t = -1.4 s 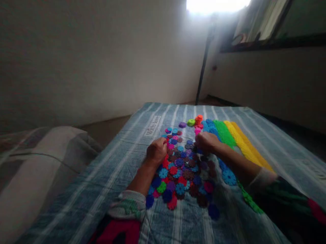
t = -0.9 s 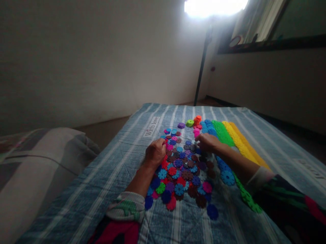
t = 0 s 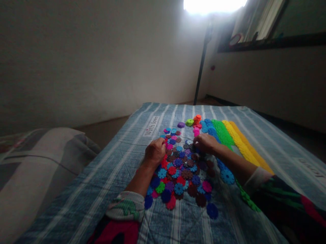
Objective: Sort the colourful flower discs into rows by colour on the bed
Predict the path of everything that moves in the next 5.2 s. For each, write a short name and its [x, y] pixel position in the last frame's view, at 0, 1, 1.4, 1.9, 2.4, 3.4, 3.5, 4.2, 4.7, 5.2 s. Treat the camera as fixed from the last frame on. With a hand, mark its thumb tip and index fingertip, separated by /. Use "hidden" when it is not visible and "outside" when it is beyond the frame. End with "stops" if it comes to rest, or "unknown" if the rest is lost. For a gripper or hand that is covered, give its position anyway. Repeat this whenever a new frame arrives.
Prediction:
pink flower disc: [172, 142] [172, 142] [172, 142] [172, 142] [172, 142] [172, 142] [172, 142] [172, 142] [174, 143] [178, 139]
pink flower disc: hidden hidden hidden [168, 145] [171, 141] [200, 135] [199, 135] [197, 138] stops
left hand: [163, 144]/[165, 145] [163, 144]/[165, 145] [163, 144]/[165, 145] [165, 143]/[167, 144] [169, 142]/[172, 143] [162, 146]/[162, 142] [162, 145]/[162, 141] [163, 147]/[165, 143] [166, 147]/[168, 146] [165, 147]/[167, 146]
right hand: [198, 144]/[196, 146] [198, 146]/[195, 147] [197, 146]/[195, 149] [185, 145]/[182, 144] [175, 142]/[172, 145] [201, 137]/[200, 138] [199, 137]/[198, 137] [170, 154]/[173, 156] [172, 152]/[175, 153] [178, 143]/[177, 145]

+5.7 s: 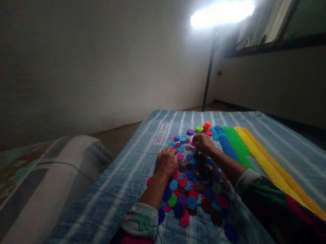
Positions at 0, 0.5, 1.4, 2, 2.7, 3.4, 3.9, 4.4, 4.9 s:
pink flower disc: [187, 141] [187, 141] [188, 141] [187, 140] [187, 141] [189, 141] [201, 140] [208, 142] hidden
right hand: [195, 143]/[192, 144] [185, 143]/[187, 141] [185, 144]/[187, 141] [183, 141]/[184, 139] [185, 138]/[186, 135] [187, 141]/[187, 137] [202, 140]/[199, 140] [212, 143]/[207, 142] [197, 145]/[195, 143]

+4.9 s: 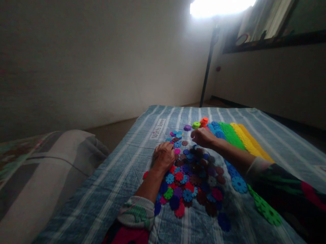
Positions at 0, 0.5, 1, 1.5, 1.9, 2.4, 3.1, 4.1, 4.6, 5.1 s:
small pink flower disc: [173, 134] [173, 134] [174, 130] [176, 126] [206, 134] hidden hidden hidden hidden hidden
pink flower disc: [177, 151] [177, 151] [177, 151] [177, 151] [177, 151] [177, 151] [177, 151] [176, 150] [196, 144] [206, 144]
right hand: [194, 140]/[192, 139] [179, 141]/[182, 143] [171, 136]/[172, 134] [175, 126]/[176, 126] [206, 137]/[205, 138] [205, 139]/[203, 142] [186, 161]/[188, 164] [177, 150]/[179, 151] [199, 142]/[196, 143] [208, 142]/[207, 145]

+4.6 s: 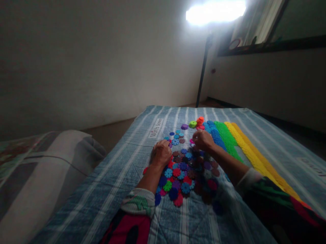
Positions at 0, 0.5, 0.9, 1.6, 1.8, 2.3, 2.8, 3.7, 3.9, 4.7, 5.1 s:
pink flower disc: [192, 141] [202, 141] [203, 143] hidden hidden hidden hidden hidden hidden hidden hidden
right hand: [195, 139]/[193, 141] [204, 139]/[202, 142] [184, 173]/[183, 165] [187, 191]/[185, 175] [187, 190]/[185, 175] [192, 183]/[188, 175] stops

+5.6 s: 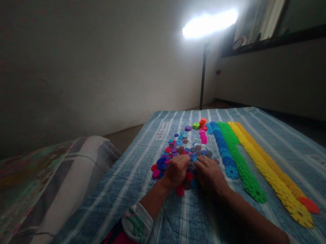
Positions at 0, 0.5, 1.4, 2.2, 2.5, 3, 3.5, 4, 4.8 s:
left hand: [188, 163]/[192, 165] [178, 158]/[179, 154] [171, 156]/[172, 150] stops
right hand: [198, 170]/[193, 165] [191, 173]/[192, 170] [191, 169]/[193, 172] [188, 156]/[192, 159] [192, 157]/[192, 158] [198, 146]/[195, 147] [209, 140]/[204, 140] [209, 143]/[206, 139] [197, 163]/[196, 166]

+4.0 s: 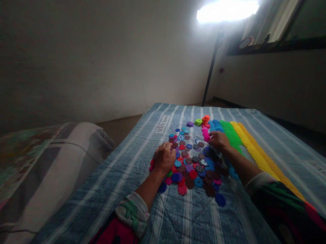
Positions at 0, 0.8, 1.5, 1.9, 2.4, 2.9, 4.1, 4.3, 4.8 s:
bright pink flower disc: hidden [197, 164] [197, 164] [200, 164] [215, 170] [215, 166] [214, 173] stops
right hand: [211, 140]/[208, 136] [199, 160]/[198, 163] [201, 166]/[202, 167] [200, 164]/[202, 167] [217, 167]/[218, 170] [216, 165]/[217, 167] [217, 177]/[218, 179] [217, 175]/[218, 176] [215, 171]/[220, 173]

